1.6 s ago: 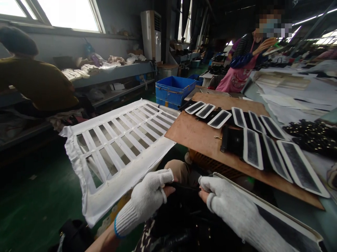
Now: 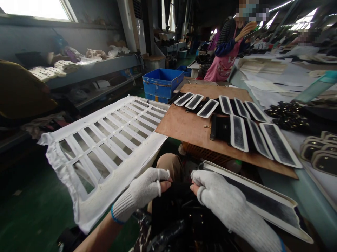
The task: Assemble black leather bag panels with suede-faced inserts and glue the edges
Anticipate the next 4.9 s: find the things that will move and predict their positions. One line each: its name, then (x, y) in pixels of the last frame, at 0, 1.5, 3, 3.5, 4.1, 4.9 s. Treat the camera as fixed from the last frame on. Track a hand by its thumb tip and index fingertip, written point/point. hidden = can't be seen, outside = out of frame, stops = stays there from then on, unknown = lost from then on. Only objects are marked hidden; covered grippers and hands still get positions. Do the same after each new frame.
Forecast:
black leather bag body: (176, 209) (179, 221) (184, 215) (185, 215) (177, 213) (175, 215)
right hand: (199, 188)/(202, 192) (193, 189)/(188, 187) (208, 186)/(209, 191) (207, 186)/(205, 187) (203, 185)/(198, 184) (197, 184)/(192, 185)

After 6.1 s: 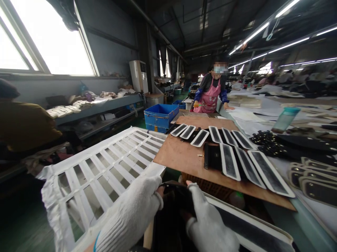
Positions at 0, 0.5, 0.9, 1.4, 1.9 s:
black leather bag body: (173, 217) (178, 222) (178, 226) (180, 227) (181, 236)
left hand: (158, 187)/(158, 198) (153, 197)/(157, 197) (158, 203)/(163, 198) (157, 194)/(163, 195) (158, 182)/(165, 174)
right hand: (191, 208)/(191, 183) (198, 205)/(184, 188) (193, 202)/(183, 188) (195, 223)/(185, 205) unknown

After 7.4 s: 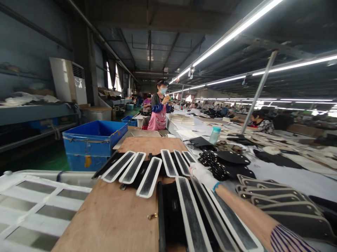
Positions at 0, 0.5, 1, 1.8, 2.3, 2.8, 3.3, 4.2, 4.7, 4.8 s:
right hand: (187, 169)/(190, 172) outside unknown

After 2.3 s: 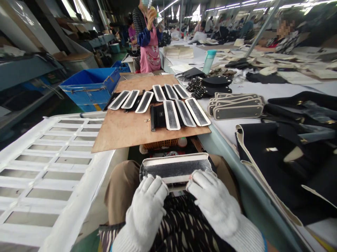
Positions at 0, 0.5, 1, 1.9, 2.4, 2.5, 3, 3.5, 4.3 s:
left hand: (153, 199)/(166, 186) (156, 197)/(166, 184) (155, 192)/(164, 181) (159, 182)/(164, 177) (160, 180)/(164, 178) (159, 180)/(162, 176) (171, 194)/(180, 177) unknown
right hand: (193, 185)/(190, 191) (196, 182)/(191, 190) (192, 180)/(189, 187) (192, 181)/(186, 184) (190, 179)/(186, 182) (190, 179)/(186, 182) (192, 177)/(189, 182) (193, 201)/(181, 190) (193, 185)/(186, 181)

